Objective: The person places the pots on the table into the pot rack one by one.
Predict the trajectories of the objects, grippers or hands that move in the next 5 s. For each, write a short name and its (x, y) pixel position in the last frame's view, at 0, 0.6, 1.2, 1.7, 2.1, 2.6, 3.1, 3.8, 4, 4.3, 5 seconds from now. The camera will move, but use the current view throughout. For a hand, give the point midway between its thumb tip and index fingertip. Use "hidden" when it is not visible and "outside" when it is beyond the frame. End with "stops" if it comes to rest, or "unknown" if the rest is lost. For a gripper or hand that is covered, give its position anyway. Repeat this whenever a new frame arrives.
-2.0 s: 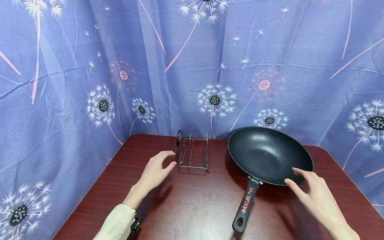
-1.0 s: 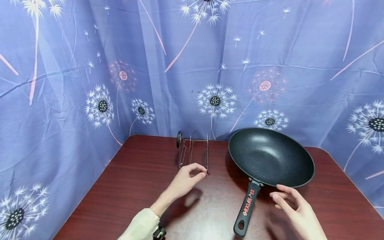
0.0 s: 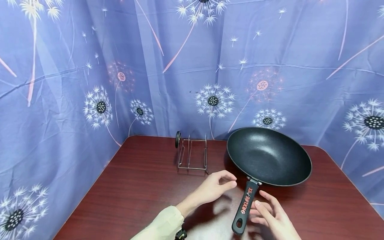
left hand: (239, 182) (246, 183) (251, 186) (254, 186) (256, 185) (256, 184) (255, 183) (260, 188) stops
right hand: (261, 196) (256, 199) (254, 200) (254, 200) (253, 200) stops

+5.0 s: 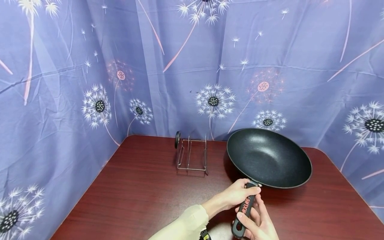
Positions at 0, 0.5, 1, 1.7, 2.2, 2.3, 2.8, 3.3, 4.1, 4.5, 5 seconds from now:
black frying pan: (268, 160) (267, 160) (263, 153) (259, 144) (258, 142) (257, 141) (253, 138) (249, 134) (239, 127) (232, 123) (223, 118)
left hand: (262, 192) (263, 195) (258, 187) (258, 183) (256, 181) (255, 179) (252, 177) (249, 174) (242, 169) (237, 168) (232, 167)
right hand: (251, 203) (252, 204) (249, 202) (247, 202) (244, 202) (243, 201) (242, 199) (241, 197) (237, 197) (233, 195) (229, 195)

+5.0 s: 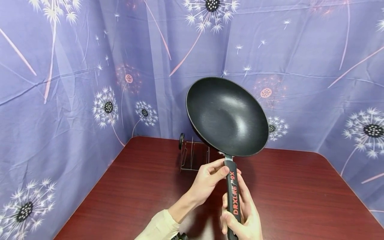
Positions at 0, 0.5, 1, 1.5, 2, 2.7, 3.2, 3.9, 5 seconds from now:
black frying pan: (227, 119) (219, 113) (206, 110) (195, 106) (192, 106) (185, 101) (184, 101) (185, 107) (196, 111)
left hand: (235, 166) (229, 163) (219, 161) (213, 160) (210, 158) (204, 151) (205, 152) (208, 156) (215, 159)
right hand: (232, 191) (226, 189) (215, 186) (211, 186) (209, 184) (209, 180) (211, 179) (217, 190) (224, 199)

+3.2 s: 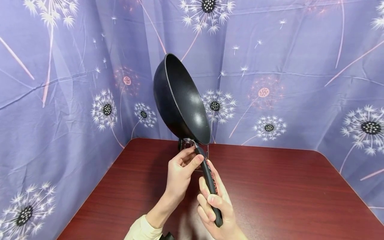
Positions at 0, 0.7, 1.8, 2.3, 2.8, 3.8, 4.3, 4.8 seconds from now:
black frying pan: (181, 102) (182, 109) (193, 112) (195, 112) (206, 116) (209, 131) (214, 134) (215, 135)
left hand: (203, 152) (206, 157) (213, 159) (215, 159) (221, 163) (222, 171) (224, 174) (222, 175)
right hand: (209, 180) (215, 190) (222, 199) (225, 200) (228, 202) (224, 199) (224, 202) (219, 199)

